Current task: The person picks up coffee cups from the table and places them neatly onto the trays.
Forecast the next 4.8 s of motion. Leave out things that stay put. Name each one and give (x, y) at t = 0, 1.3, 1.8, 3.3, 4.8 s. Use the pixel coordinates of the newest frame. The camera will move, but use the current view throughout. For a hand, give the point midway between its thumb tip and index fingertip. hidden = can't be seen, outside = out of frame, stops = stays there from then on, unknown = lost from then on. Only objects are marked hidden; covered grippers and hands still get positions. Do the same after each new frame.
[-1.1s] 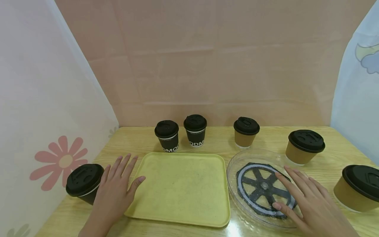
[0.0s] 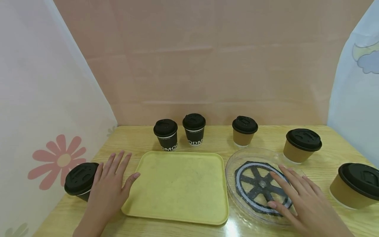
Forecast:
right hand: (273, 191) (255, 195) (239, 192) (219, 204) (211, 213)

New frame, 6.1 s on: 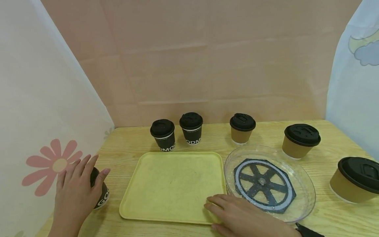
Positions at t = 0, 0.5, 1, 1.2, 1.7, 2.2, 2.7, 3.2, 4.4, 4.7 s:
black lidded coffee cup with white lettering: (85, 188) (85, 188) (85, 188) (85, 187) (86, 188) (85, 188) (85, 188) (85, 187) (99, 175) (106, 171)
left hand: (102, 165) (102, 167) (103, 172) (102, 174) (101, 175) (100, 176) (100, 176) (101, 175) (114, 164) (121, 160)
right hand: (209, 222) (213, 228) stops

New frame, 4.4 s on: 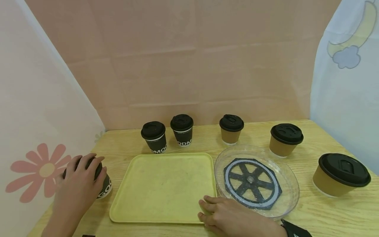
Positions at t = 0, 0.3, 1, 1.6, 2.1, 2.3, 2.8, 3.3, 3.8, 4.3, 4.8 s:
black lidded coffee cup with white lettering: (88, 178) (95, 173) (108, 167) (117, 164) (127, 163) (130, 162) (135, 161) stops
left hand: (104, 166) (111, 163) (124, 157) (133, 155) (142, 154) (144, 153) (149, 153) (151, 152) (151, 152) (151, 152) (155, 152)

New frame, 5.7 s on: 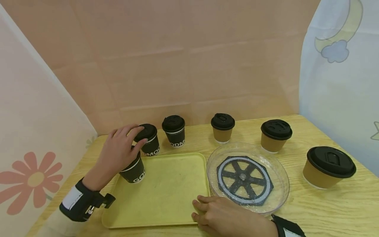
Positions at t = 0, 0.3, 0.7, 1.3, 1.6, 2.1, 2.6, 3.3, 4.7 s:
left hand: (146, 136) (148, 130) (149, 126) (149, 125) (151, 124) (156, 126) (156, 128) (156, 127) (162, 130)

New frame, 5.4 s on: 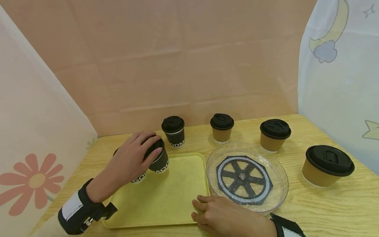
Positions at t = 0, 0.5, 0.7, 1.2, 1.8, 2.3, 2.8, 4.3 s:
black lidded coffee cup with white lettering: (154, 153) (153, 165) (152, 169) (150, 178) (149, 183) (149, 187) stops
left hand: (162, 145) (162, 157) (162, 161) (162, 171) unknown

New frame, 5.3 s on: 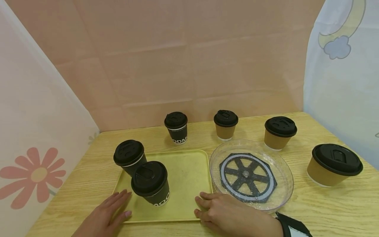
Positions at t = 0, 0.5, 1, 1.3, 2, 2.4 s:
right hand: (199, 224) (200, 225) (199, 225) (195, 205) (180, 149) unknown

